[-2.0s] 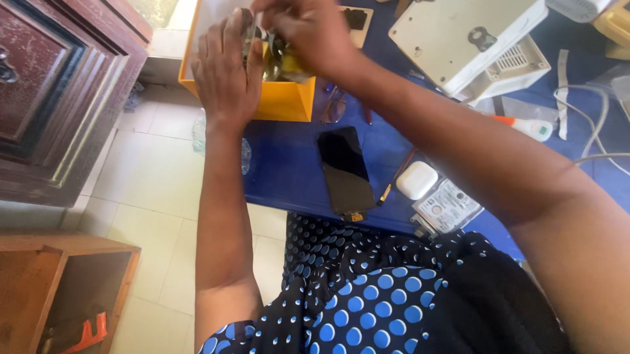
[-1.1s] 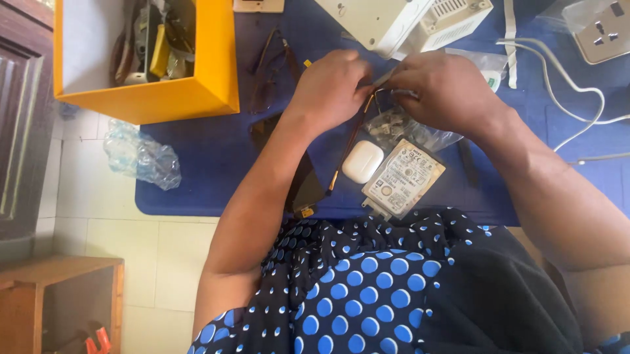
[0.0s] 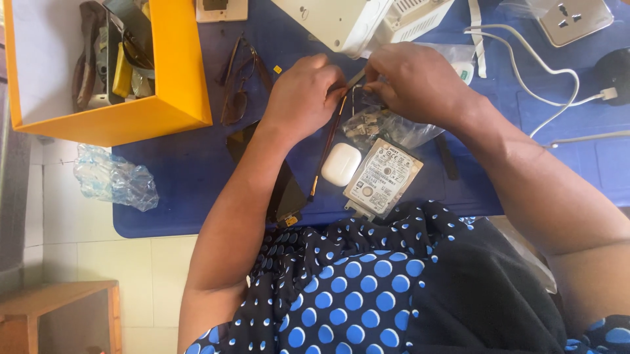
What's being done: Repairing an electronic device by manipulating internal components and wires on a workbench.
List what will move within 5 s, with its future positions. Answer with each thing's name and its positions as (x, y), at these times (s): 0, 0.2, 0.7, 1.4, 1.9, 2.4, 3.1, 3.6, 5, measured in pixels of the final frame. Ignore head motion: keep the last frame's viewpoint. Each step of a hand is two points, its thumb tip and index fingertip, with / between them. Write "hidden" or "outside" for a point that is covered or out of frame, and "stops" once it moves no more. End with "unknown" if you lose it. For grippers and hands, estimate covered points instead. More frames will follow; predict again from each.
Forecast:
yellow and black cloth: hidden (386, 105) (391, 94) (370, 89) (360, 86) (361, 75) (368, 72) (373, 73) (372, 88)
silver L-shaped hex key: (360, 87) (357, 80) (357, 79) hidden hidden (337, 68) (318, 48) (301, 37) (350, 74)
left hand: (343, 90)/(337, 86) (343, 87)/(345, 84) (352, 82)/(352, 92) (356, 97)/(358, 91) (345, 92)/(355, 85) (333, 69)/(338, 71) (282, 37)/(299, 53) (252, 34)/(274, 46) (343, 67)/(343, 78)
right hand: (371, 90)/(377, 79) (369, 89)/(365, 70) (366, 87)/(366, 77) (392, 89)/(393, 73) (368, 100)/(357, 73) (365, 83)/(364, 64) (366, 86)/(369, 65) (369, 89)/(372, 70) (361, 87)/(348, 87)

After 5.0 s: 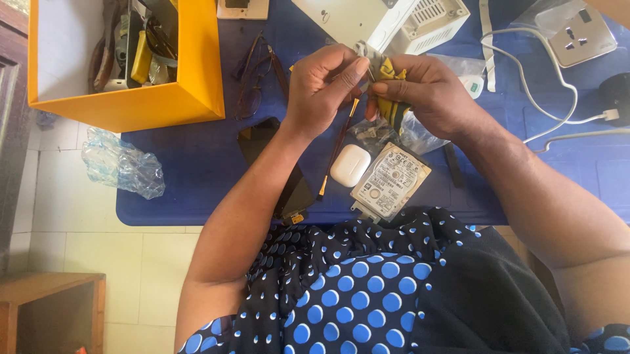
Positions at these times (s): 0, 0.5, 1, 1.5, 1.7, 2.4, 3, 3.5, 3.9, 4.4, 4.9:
yellow and black cloth: (390, 88) (388, 99) (395, 96) (391, 100) (386, 101) (392, 91) (395, 85) (381, 88) (382, 87) (391, 81) (385, 85)
silver L-shaped hex key: (369, 73) (357, 69) (356, 35) (344, 43) (330, 33) (369, 46) (376, 75) (357, 73) (355, 75) (346, 40) (365, 52)
left hand: (363, 65)/(362, 77) (341, 48)/(346, 61) (356, 62)/(361, 35) (348, 54)/(355, 50) (331, 45)/(340, 47) (348, 54)/(348, 59) (363, 72)/(359, 79) (359, 80)/(359, 74) (358, 69)/(356, 73) (323, 38)/(328, 50) (344, 49)/(348, 54)
right hand: (379, 87)/(365, 86) (376, 96)/(366, 102) (387, 84)/(372, 88) (380, 92)/(366, 98) (377, 94)/(363, 99) (393, 62)/(367, 73) (407, 55)/(369, 58) (381, 77)/(372, 70) (379, 80)/(374, 72) (393, 64)/(387, 60) (390, 65)/(377, 44)

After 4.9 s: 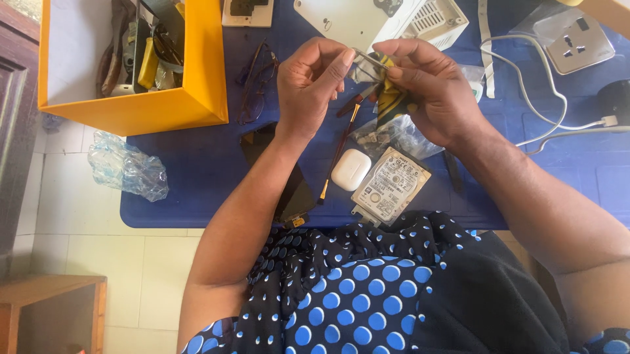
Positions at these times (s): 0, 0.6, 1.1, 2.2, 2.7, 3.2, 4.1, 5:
yellow and black cloth: (388, 90) (395, 95) (405, 89) (419, 89) (422, 63) (400, 74) (408, 69) (401, 74)
silver L-shaped hex key: (368, 59) (374, 79) (379, 71) (387, 50) (379, 65) (372, 73) (382, 68) (379, 60)
left hand: (348, 56)/(352, 61) (372, 78)/(379, 75) (375, 94)/(386, 83) (365, 70)/(381, 58) (366, 76)/(379, 63) (366, 80)/(380, 70) (371, 81)/(376, 71) (369, 75)/(374, 64)
right hand: (393, 71)/(380, 51) (384, 84)/(384, 70) (388, 76)/(388, 64) (409, 51)/(409, 40) (425, 86)/(442, 34) (390, 78)/(401, 66) (411, 54)/(409, 53) (408, 58)/(399, 55)

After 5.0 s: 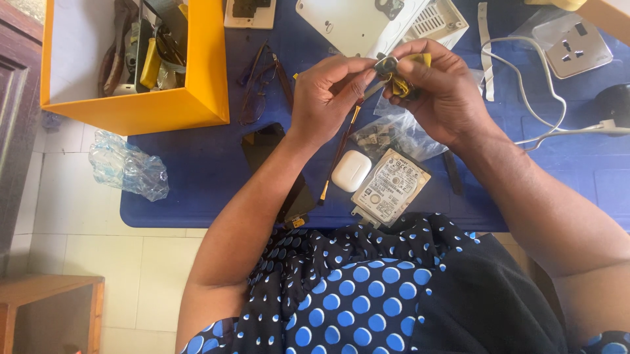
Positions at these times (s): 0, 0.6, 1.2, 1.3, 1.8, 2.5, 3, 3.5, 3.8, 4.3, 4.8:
yellow and black cloth: (402, 76) (407, 72) (414, 71) (414, 73) (401, 75) (399, 83) (402, 83) (398, 72) (399, 71) (395, 76) (405, 75)
silver L-shaped hex key: (380, 62) (383, 64) (384, 65) (382, 67) (377, 52) (379, 51) (379, 46) (380, 49) (383, 52) (383, 59) (389, 54)
left hand: (370, 76)/(376, 65) (373, 76)/(376, 68) (373, 81)/(376, 73) (373, 81)/(378, 75) (362, 67)/(366, 62) (359, 66)/(364, 58) (358, 64)/(367, 56) (359, 65)/(365, 58) (364, 69)/(369, 59) (367, 74)/(371, 64) (367, 74)/(373, 70)
right hand: (409, 60)/(400, 57) (403, 69)/(406, 56) (391, 78)/(403, 70) (391, 79)/(403, 70) (410, 68)/(401, 64) (406, 65)/(410, 61) (413, 61)/(407, 59) (417, 53)/(405, 52) (433, 45)/(401, 43) (398, 73)/(393, 52) (406, 62)/(402, 48)

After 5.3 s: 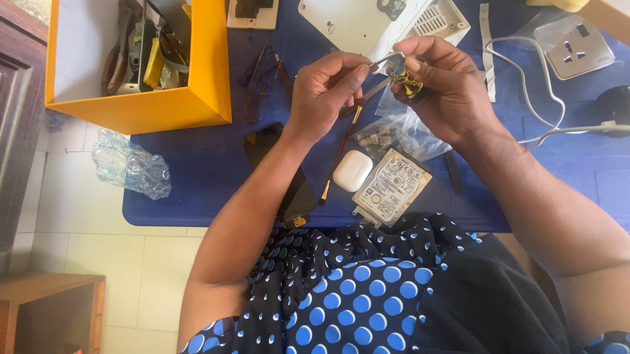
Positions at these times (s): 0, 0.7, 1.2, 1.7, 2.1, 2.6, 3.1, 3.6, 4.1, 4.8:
yellow and black cloth: (406, 77) (395, 78) (387, 95) (399, 89) (405, 70) (402, 67) (406, 73) (415, 66) (419, 69) (421, 81)
silver L-shaped hex key: (388, 57) (374, 45) (372, 44) (355, 45) (373, 65) (390, 69) (385, 78) (387, 80) (386, 82) (383, 87)
left hand: (364, 72)/(371, 64) (349, 62)/(364, 65) (364, 77)/(366, 76) (348, 65)/(351, 66) (362, 74)/(365, 77) (373, 85)/(377, 84) (375, 88)/(380, 87) (373, 88)/(377, 86) (377, 89)/(378, 89) (380, 95)/(382, 95)
right hand: (412, 61)/(404, 51) (399, 76)/(402, 61) (380, 98)/(376, 84) (383, 94)/(380, 77) (414, 60)/(408, 49) (415, 81)/(401, 45) (408, 70)/(405, 59) (419, 59)/(415, 48) (431, 49)/(417, 54) (453, 34)/(427, 77)

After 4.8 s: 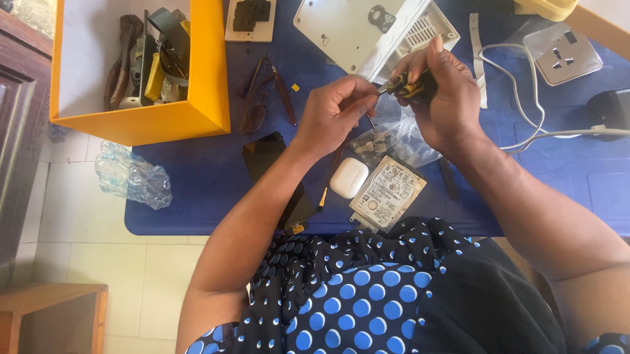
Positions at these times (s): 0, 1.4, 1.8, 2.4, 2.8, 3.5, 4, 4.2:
yellow and black cloth: (413, 87) (394, 88) (400, 86) (417, 77) (425, 71) (395, 85) (404, 83) (419, 75)
silver L-shaped hex key: (378, 93) (378, 84) (380, 84) (378, 78) (378, 71) (375, 80) stops
left hand: (375, 100)/(377, 101) (371, 94)/(372, 93) (371, 94)/(373, 92) (365, 89)/(366, 89) (359, 84)/(360, 86) (363, 90)/(364, 89) (367, 92)/(368, 93) (362, 89)/(365, 88)
right hand: (443, 41)/(420, 83) (394, 82)/(389, 68) (399, 77)/(396, 65) (418, 60)/(414, 47) (430, 50)/(428, 39) (404, 89)/(382, 63) (403, 75)/(397, 65) (418, 61)/(413, 49)

